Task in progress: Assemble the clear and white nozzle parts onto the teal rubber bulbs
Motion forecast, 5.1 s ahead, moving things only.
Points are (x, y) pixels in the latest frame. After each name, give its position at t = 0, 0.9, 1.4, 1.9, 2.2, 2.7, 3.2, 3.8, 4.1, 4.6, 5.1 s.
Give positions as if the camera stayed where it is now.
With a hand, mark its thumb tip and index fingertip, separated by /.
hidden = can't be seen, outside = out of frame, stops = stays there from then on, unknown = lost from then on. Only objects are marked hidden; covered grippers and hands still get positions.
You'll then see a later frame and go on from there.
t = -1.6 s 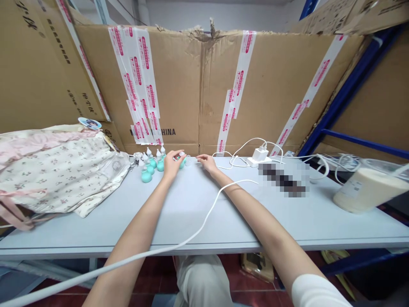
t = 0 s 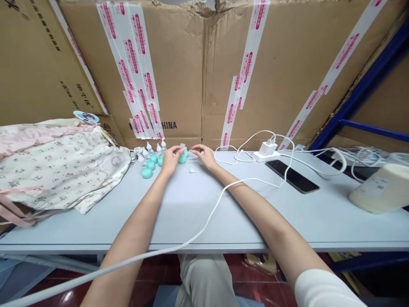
clear plastic nozzle collar: (182, 148) (192, 157) (201, 161) (202, 164) (203, 165) (203, 163) (201, 162) (200, 165) (198, 161) (192, 157) (196, 162)
white nozzle tip: (193, 171) (193, 171) hidden hidden hidden hidden hidden hidden hidden (193, 173) (204, 161)
left hand: (185, 149)/(185, 149) (196, 153)/(197, 155) (203, 157)/(204, 160) (204, 158)/(206, 162) (207, 160)/(210, 164) (206, 158)/(208, 160) (205, 159)/(206, 162) (202, 163)/(206, 167) (199, 158)/(202, 162) (196, 156)/(200, 155) (202, 164)/(195, 160)
right hand: (193, 152)/(191, 151) (201, 145)/(200, 147) (205, 157)/(203, 158) (203, 160)/(202, 161) (203, 162)/(203, 161) (203, 163)/(202, 158) (203, 162)/(201, 156) (202, 163)/(201, 161) (202, 161)/(201, 157) (193, 174)/(191, 172) (203, 162)/(204, 159)

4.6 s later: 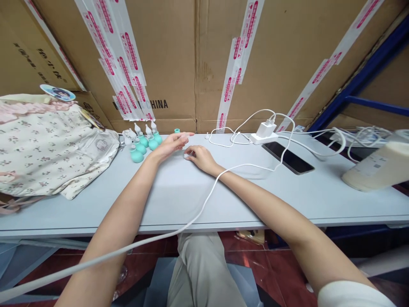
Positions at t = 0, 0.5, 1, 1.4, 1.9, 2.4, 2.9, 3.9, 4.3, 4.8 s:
teal rubber bulb: (174, 140) (174, 140) (174, 140) (174, 140) (174, 140) (174, 140) (174, 140) (177, 137) (174, 141) (192, 144)
clear plastic nozzle collar: (184, 138) (189, 144) (192, 144) (196, 147) (199, 150) (195, 137) (199, 139) (210, 143) (209, 139) (206, 140)
white nozzle tip: (187, 156) (197, 143) (197, 144) (200, 147) (203, 149) (199, 135) (201, 138) (213, 141) (212, 137) (210, 138)
left hand: (188, 137)/(193, 137) (195, 146)/(188, 142) (199, 145)/(192, 145) (198, 149)/(195, 149) (197, 152)/(200, 152) (198, 138)/(195, 138) (200, 143)/(199, 144) (186, 138)/(179, 125) (178, 142)/(175, 137) (199, 145)/(198, 142)
right hand: (186, 157)/(184, 155) (196, 143)/(198, 141) (197, 141)/(199, 143) (198, 148)/(203, 148) (200, 150)/(205, 151) (199, 133)/(200, 133) (200, 138)/(201, 138) (206, 140)/(206, 137) (210, 135)/(210, 134) (205, 141)/(206, 136)

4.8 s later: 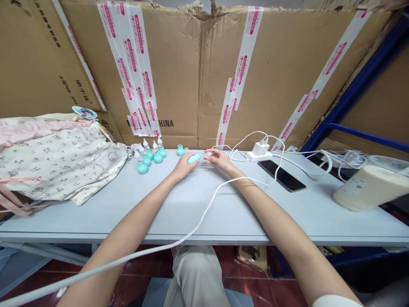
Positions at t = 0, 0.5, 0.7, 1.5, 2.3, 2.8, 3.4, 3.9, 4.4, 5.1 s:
teal rubber bulb: (193, 159) (193, 160) (193, 161) (192, 159) (194, 162) (195, 158) (198, 165) (196, 171) (194, 160) (155, 164)
clear plastic nozzle collar: (206, 156) (204, 157) (202, 157) (200, 158) (201, 160) (202, 153) (190, 156) (186, 165) (187, 153) (158, 154)
white nozzle tip: (209, 154) (208, 155) (207, 155) (205, 156) (205, 158) (206, 149) (185, 152) (181, 162) (184, 148) (159, 149)
left hand: (200, 160)/(199, 158) (201, 160)/(199, 159) (201, 161)/(199, 159) (200, 159)/(197, 161) (200, 164)/(196, 162) (203, 154)/(202, 156) (177, 142)/(185, 141) (172, 136)/(189, 143) (147, 130)/(167, 137) (115, 133)/(137, 136)
right hand: (205, 158)/(206, 152) (204, 157)/(205, 154) (203, 158)/(204, 154) (198, 158)/(199, 155) (197, 162)/(197, 159) (199, 152)/(202, 140) (194, 168)/(194, 165) (195, 176)/(194, 172) (190, 162)/(191, 156) (155, 165)/(159, 157)

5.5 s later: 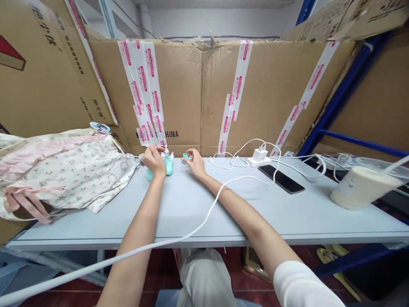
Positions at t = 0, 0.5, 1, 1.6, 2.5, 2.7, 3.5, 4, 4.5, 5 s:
white nozzle tip: (171, 156) (167, 156) (162, 155) stops
clear plastic nozzle collar: hidden (191, 159) (191, 159) (191, 159) (191, 159) (191, 160) (185, 165) (185, 166) (191, 162) (205, 169)
left hand: (150, 145)/(163, 150) (142, 145)/(150, 146) (131, 146)/(140, 146) (130, 147)/(139, 147) (197, 167)/(198, 165) (195, 165)/(194, 158) (190, 167)/(189, 163) (187, 165)/(187, 164) (192, 163)/(191, 154) (207, 167)/(208, 167)
right hand: (183, 157)/(186, 153) (172, 169)/(178, 160) (163, 175)/(164, 166) (163, 175)/(165, 166) (206, 158)/(206, 158) (195, 161)/(195, 161) (195, 163)/(196, 161) (193, 157)/(191, 152) (194, 157)/(194, 157) (211, 163)/(211, 165)

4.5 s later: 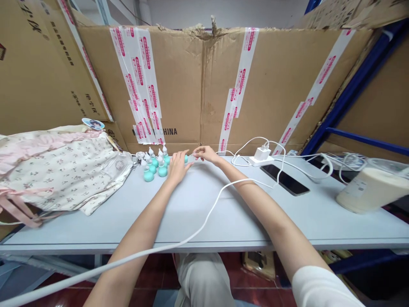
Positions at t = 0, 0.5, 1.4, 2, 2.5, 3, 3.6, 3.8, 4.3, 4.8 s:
clear plastic nozzle collar: (190, 161) (205, 168) (205, 171) (206, 170) (205, 171) (204, 171) (204, 169) (206, 168) stops
left hand: (191, 162)/(190, 153) (207, 167)/(207, 166) (207, 170)/(210, 171) (209, 167)/(210, 168) (209, 169)/(210, 169) (208, 166)/(208, 170) (209, 165)/(209, 167) (209, 166)/(209, 165) (206, 164)/(210, 162) (205, 167)/(206, 165)
right hand: (193, 156)/(193, 155) (211, 162)/(211, 164) (206, 170)/(205, 169) (207, 169)/(206, 164) (206, 170)/(206, 168) (206, 169)/(206, 168) (207, 167)/(207, 164) stops

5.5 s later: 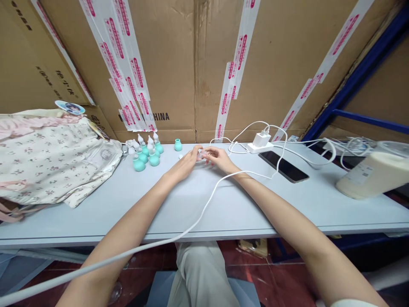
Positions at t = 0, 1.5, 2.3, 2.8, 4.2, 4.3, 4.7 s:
clear plastic nozzle collar: (201, 154) (173, 143) (194, 153) (196, 157) stops
white nozzle tip: (181, 156) hidden (199, 152) (199, 156) stops
left hand: (198, 162)/(204, 150) (176, 142)/(176, 140) (196, 155)/(198, 154) (197, 157)/(198, 159) unknown
right hand: (202, 155)/(201, 153) (182, 159)/(179, 159) (199, 150)/(200, 151) (198, 155)/(200, 154) (203, 156)/(200, 159) (202, 156)/(199, 159) (199, 159)/(196, 157)

